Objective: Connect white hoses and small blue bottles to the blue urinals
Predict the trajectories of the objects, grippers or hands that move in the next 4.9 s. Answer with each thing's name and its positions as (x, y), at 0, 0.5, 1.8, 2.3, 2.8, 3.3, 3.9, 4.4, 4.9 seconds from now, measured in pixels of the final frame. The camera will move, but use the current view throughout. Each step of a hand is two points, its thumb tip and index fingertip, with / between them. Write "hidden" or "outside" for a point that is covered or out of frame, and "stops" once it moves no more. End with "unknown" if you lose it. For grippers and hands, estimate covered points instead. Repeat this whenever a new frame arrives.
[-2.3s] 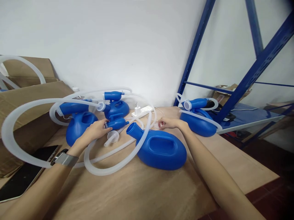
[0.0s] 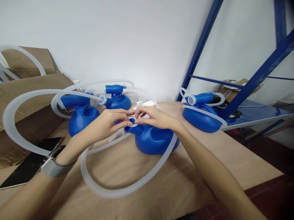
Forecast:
white hose with end cap: (130, 190) (130, 190) (130, 190) (130, 190) (130, 190) (130, 190) (130, 190) (130, 190) (127, 195)
white plastic ring: (133, 122) (131, 126) (131, 125) (127, 126) (123, 127) stops
left hand: (135, 123)/(131, 128) (130, 129)/(129, 131) (135, 132)/(139, 120) (133, 114)/(136, 121) (124, 116)/(139, 119) (123, 109)/(128, 114) (122, 127)/(126, 115) (119, 126)/(123, 114) (120, 117)/(119, 119)
right hand: (134, 122)/(137, 120) (134, 133)/(126, 121) (131, 139)/(129, 125) (141, 133)/(142, 126) (140, 135)/(141, 128) (141, 134)/(143, 126) (161, 114)/(160, 111) (160, 118)/(158, 117) (157, 109)/(155, 114)

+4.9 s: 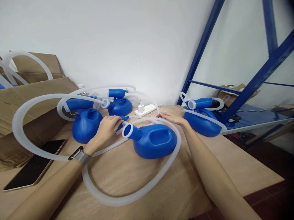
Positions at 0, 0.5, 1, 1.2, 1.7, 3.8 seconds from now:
white hose with end cap: (131, 198) (128, 192) (146, 195) (149, 195) (149, 201) (144, 197)
left hand: (122, 120)/(121, 123) (119, 104)/(114, 108) (117, 116)/(133, 115) (117, 118)/(135, 122) (113, 107)/(117, 113) (130, 115)/(134, 115)
right hand: (158, 113)/(156, 118) (158, 103)/(155, 99) (152, 97)/(150, 93) (149, 98)/(147, 94) (160, 96)/(144, 104) (141, 119)/(137, 120)

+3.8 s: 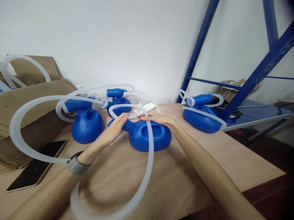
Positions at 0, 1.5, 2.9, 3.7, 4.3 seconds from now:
blue urinal jug: (150, 136) (147, 148) (145, 149) (145, 148) (158, 132)
white hose with end cap: (140, 194) (122, 191) (117, 194) (116, 190) (129, 150)
left hand: (128, 114)/(132, 114) (128, 118)/(128, 125) (131, 122)/(126, 125) (130, 123)/(126, 126) (124, 135)/(129, 118)
right hand: (139, 118)/(136, 118) (130, 128)/(125, 124) (130, 128)/(124, 127) (128, 124)/(124, 119) (158, 125)/(155, 116)

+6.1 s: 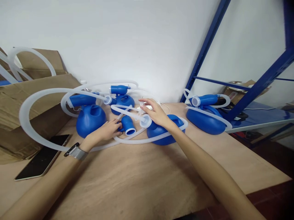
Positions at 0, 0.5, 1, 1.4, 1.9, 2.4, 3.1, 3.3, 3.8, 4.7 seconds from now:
small blue bottle with handle: (128, 125) (123, 126) (117, 125) (125, 125) (129, 124) (126, 121) (127, 123) stops
white lid with strap: (142, 111) (143, 110) (142, 105) (132, 116) (132, 113) (126, 111) (127, 116) stops
left hand: (122, 131)/(122, 130) (120, 115)/(117, 121) (118, 104)/(113, 114) (133, 115)/(122, 110) (139, 118)/(123, 122) (135, 116)/(125, 116) (128, 118)/(126, 116) (124, 117)/(124, 117) (124, 115)/(123, 118) (122, 116)/(121, 119)
right hand: (141, 106)/(137, 101) (142, 105)/(138, 100) (143, 105)/(137, 96) (137, 106)/(130, 105) (141, 102)/(125, 99) (128, 108)/(126, 108) (129, 113)/(123, 115) (128, 114)/(121, 116) (127, 115)/(120, 116) (127, 116)/(117, 117)

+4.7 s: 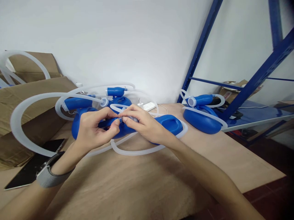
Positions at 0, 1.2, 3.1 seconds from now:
small blue bottle with handle: (123, 128) (124, 127) (111, 118)
left hand: (117, 119)/(116, 122) (116, 118)/(118, 122) (116, 107)/(104, 110)
right hand: (122, 118)/(112, 119) (123, 118)/(115, 122) (150, 124)/(147, 108)

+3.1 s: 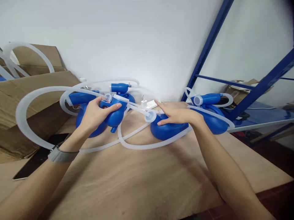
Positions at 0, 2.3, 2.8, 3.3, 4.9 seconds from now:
white hose with end cap: (155, 145) (155, 145) (164, 150) (165, 156) (200, 120)
small blue bottle with handle: (116, 114) (103, 129) (101, 119) (100, 114) hidden
small metal hose clamp: hidden (146, 158) (131, 144) (122, 135) (138, 122)
left hand: (121, 103)/(109, 106) (112, 111)/(118, 104) (107, 106)/(115, 105) (107, 96)/(113, 94) unknown
right hand: (156, 122)/(152, 105) (150, 163)/(149, 162) (132, 149)/(122, 119) (120, 138)/(116, 116) (134, 123)/(131, 106)

